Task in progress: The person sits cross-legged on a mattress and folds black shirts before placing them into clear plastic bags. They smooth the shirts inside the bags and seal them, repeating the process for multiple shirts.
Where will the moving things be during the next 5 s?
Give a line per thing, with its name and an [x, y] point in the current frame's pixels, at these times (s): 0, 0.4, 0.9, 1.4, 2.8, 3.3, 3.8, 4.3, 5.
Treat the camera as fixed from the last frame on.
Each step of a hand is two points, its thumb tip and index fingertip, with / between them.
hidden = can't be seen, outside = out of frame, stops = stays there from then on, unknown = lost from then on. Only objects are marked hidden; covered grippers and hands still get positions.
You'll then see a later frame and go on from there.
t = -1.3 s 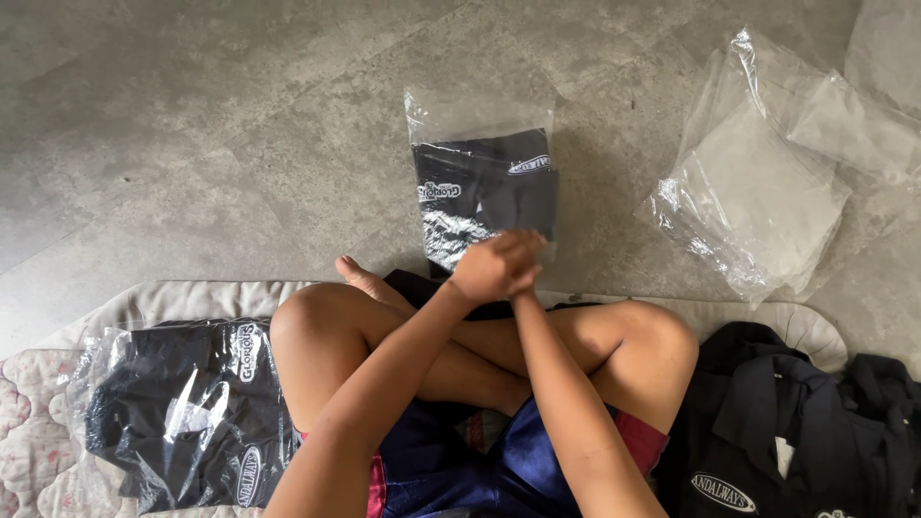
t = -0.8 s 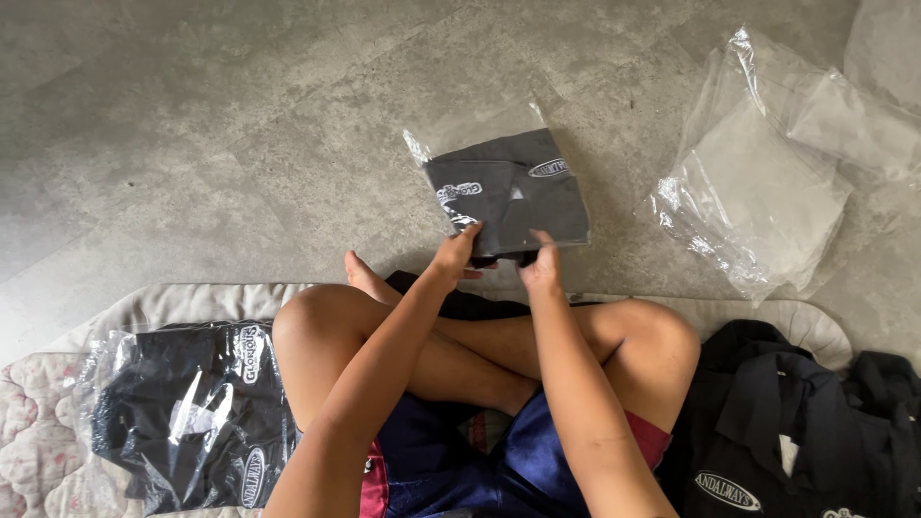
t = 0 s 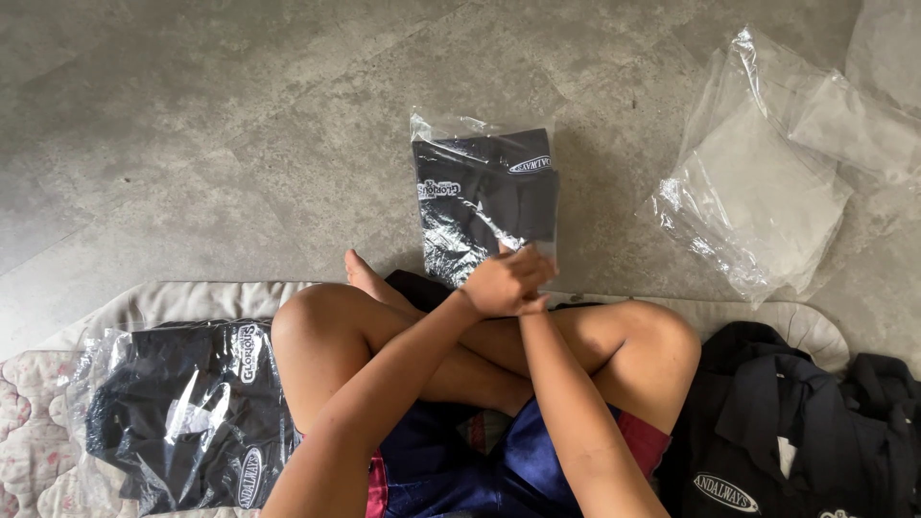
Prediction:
folded black shirt in clear plastic bag: [486, 203] [493, 204] [490, 201] [498, 201] [515, 174] [503, 177] stops
left hand: [554, 298]/[550, 276] [449, 220]/[443, 235] [541, 277]/[536, 213] [553, 297]/[553, 250] [454, 217]/[448, 209] [495, 260]/[505, 247] [495, 283]/[501, 254] [491, 263]/[492, 262] [458, 254]/[450, 255]
right hand: [514, 241]/[510, 243] [513, 234]/[511, 240] [527, 229]/[534, 234] [544, 230]/[558, 232] [574, 207]/[585, 205] [536, 250]/[540, 238] [517, 271]/[517, 271] [522, 269]/[519, 264] [529, 246]/[537, 248]

